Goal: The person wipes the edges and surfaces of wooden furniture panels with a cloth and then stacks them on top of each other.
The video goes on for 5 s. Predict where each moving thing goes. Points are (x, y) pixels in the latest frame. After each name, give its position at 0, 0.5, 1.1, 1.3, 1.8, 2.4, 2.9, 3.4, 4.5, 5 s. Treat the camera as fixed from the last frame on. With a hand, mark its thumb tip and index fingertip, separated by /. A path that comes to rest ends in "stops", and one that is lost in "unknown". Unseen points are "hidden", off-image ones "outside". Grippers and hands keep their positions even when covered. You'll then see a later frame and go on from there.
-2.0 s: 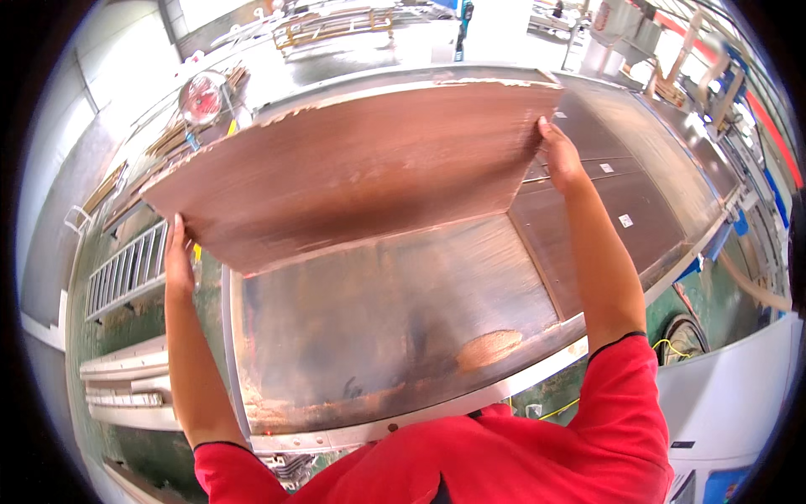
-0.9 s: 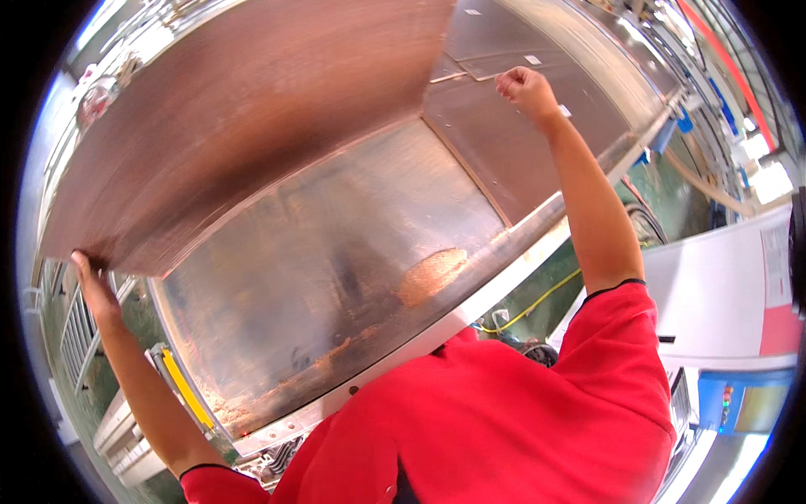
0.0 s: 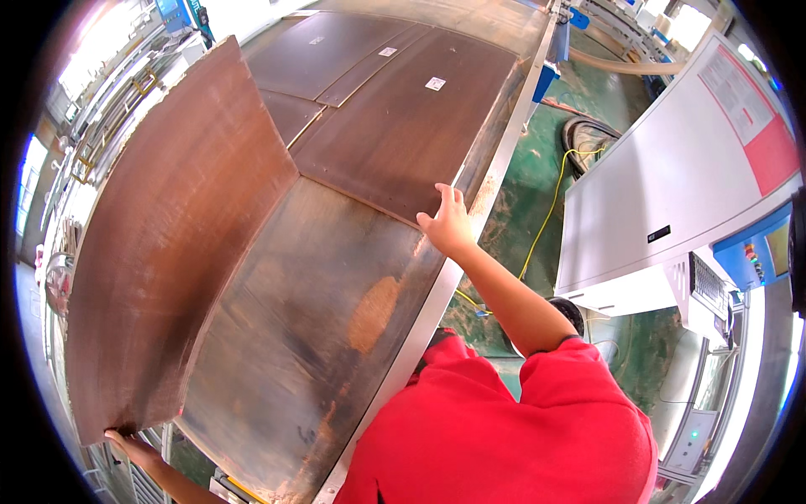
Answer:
large brown wooden panel: (170, 239) (178, 241) (186, 252) (173, 265) (146, 309) (148, 300) (141, 281) (145, 278) (142, 284) (137, 285)
left hand: (102, 433)/(106, 421) (114, 441)/(116, 430) (122, 441)/(121, 426) (127, 434)/(128, 422) (121, 418)/(121, 412) (118, 420)/(116, 414) (103, 401)/(108, 399) (101, 393)/(107, 392) (79, 382)/(86, 419) (75, 383)/(87, 422)
right hand: (424, 216)/(441, 187) (426, 216)/(443, 186) (389, 174)/(405, 141) (371, 120)/(383, 82) (319, 50)/(320, 36) (293, 48)/(302, 38) (263, 49)/(268, 45) (269, 46)/(266, 45) (259, 60)/(260, 53) (254, 60)/(253, 56)

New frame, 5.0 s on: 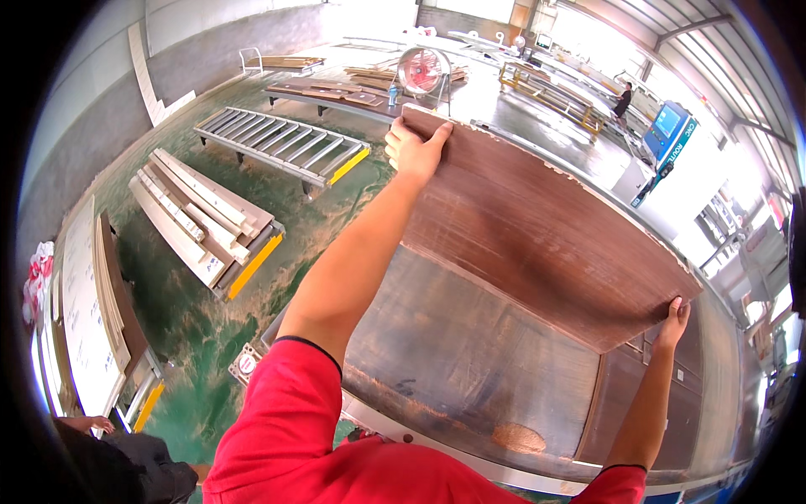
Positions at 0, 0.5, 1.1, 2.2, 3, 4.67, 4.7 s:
large brown wooden panel: (542, 234) (540, 234) (542, 235) (535, 239) (536, 238) (491, 306) (488, 311)
left hand: (450, 128)/(396, 120) (449, 127)/(396, 121) (453, 127)/(397, 121) (460, 134)/(395, 121) (466, 159)/(451, 130) (330, 210)/(358, 213) (328, 211)/(357, 214)
right hand: (679, 298)/(679, 291) (679, 297)/(678, 292) (680, 299)/(680, 293) (679, 302)/(680, 295) (679, 303)/(680, 296) (645, 412)/(654, 402) (642, 417)/(652, 406)

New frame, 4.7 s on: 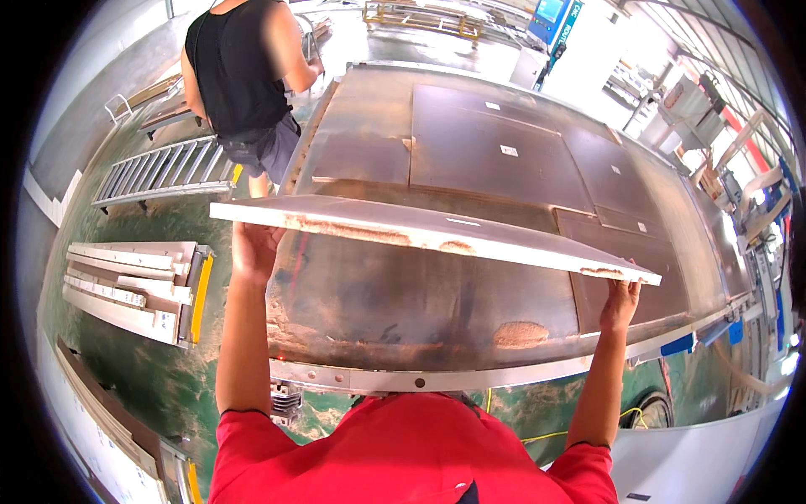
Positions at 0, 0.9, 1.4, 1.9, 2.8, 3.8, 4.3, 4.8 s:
large brown wooden panel: (435, 228) (426, 337) (438, 355) (438, 358) (443, 356) (396, 349) stops
left hand: (239, 204)/(267, 193) (216, 293)/(235, 279) (216, 311)/(237, 302) (238, 313)/(246, 312) (256, 330)/(264, 338) (244, 461)/(246, 465) (201, 435)/(207, 437) (192, 370)/(195, 372)
right hand: (626, 274)/(630, 262) (612, 378)/(619, 357) (618, 418)/(605, 383) (598, 419)/(583, 393) (579, 423)/(562, 397) (317, 451)/(316, 441) (207, 405)/(212, 395) (228, 408)/(242, 407)

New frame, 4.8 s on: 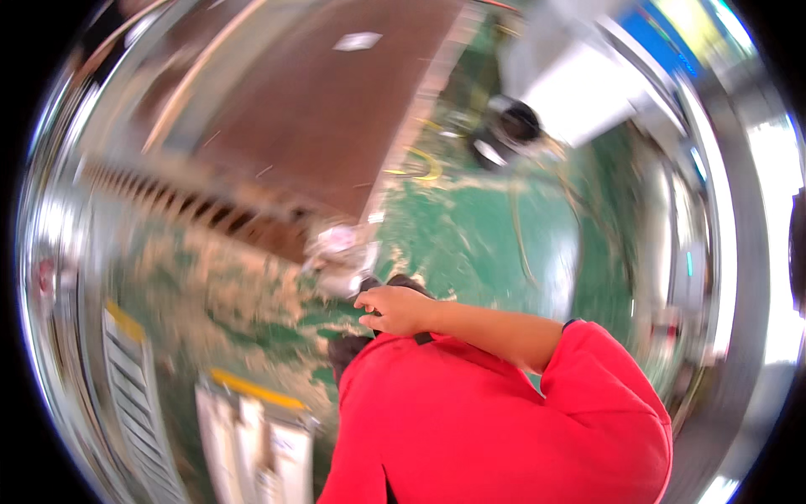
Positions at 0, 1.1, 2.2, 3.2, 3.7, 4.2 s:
small greyish wiping cloth: hidden hidden hidden (691, 273) (684, 312) (651, 348)
left hand: (331, 406)/(334, 404) (523, 267)/(512, 264) (685, 290)/(689, 282) (690, 278)/(690, 273) (686, 313)/(681, 313) (661, 353)/(653, 343)
right hand: (365, 323)/(364, 308) (571, 398)/(567, 398) (645, 410)/(643, 409) (669, 367)/(666, 367) (689, 319)/(687, 316) (648, 353)/(648, 346)

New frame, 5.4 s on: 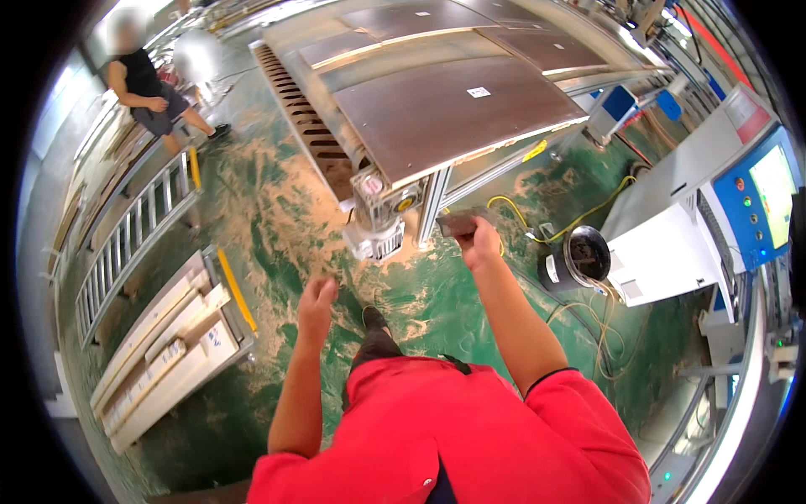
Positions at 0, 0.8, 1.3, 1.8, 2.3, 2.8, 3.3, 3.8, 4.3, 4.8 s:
small greyish wiping cloth: (457, 226) (505, 190) (500, 188) (504, 183) (524, 163) (560, 136) (610, 119) (648, 104) (648, 113) (629, 114)
left hand: (329, 284)/(332, 282) (402, 182)/(402, 160) (404, 181)/(407, 159) unknown
right hand: (471, 217)/(464, 212) (522, 177)/(512, 183) (523, 178)/(513, 182) (525, 173)/(512, 179) (549, 151)/(535, 154) (579, 129)/(562, 133) (622, 123)/(617, 119) (638, 116)/(628, 116) (647, 120)/(637, 119) (637, 117)/(632, 119)

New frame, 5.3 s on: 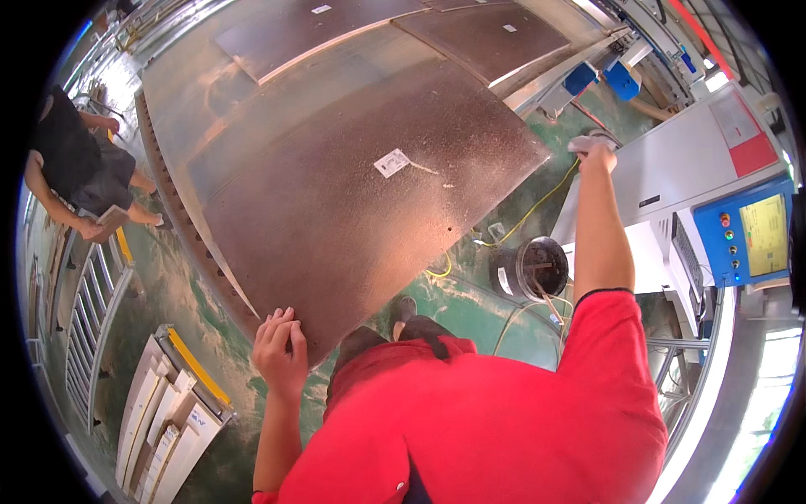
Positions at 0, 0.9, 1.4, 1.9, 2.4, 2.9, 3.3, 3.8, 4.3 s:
large brown wooden panel: (371, 195) (371, 195) (331, 195) (323, 200) (336, 199) (337, 198) (338, 206) (344, 204) (352, 203)
small greyish wiping cloth: (589, 144) (567, 174) (544, 212) (541, 194) (559, 174) (564, 204) (531, 200) (551, 215) (499, 241)
left hand: (291, 326)/(295, 323) (293, 331)/(297, 328) (310, 328)/(309, 325) (316, 324)/(313, 321) (314, 320)/(311, 316) (315, 323)/(312, 320) (314, 326)/(310, 321) (346, 335)/(314, 302) (355, 318)/(345, 285)
right hand: (595, 143)/(589, 142) (576, 170)/(567, 173) (545, 197)/(538, 199) (539, 185)/(537, 189) (557, 171)/(549, 174) (569, 199)/(561, 200) (526, 202)/(522, 204) (548, 215)/(542, 213) (517, 245)/(508, 239)

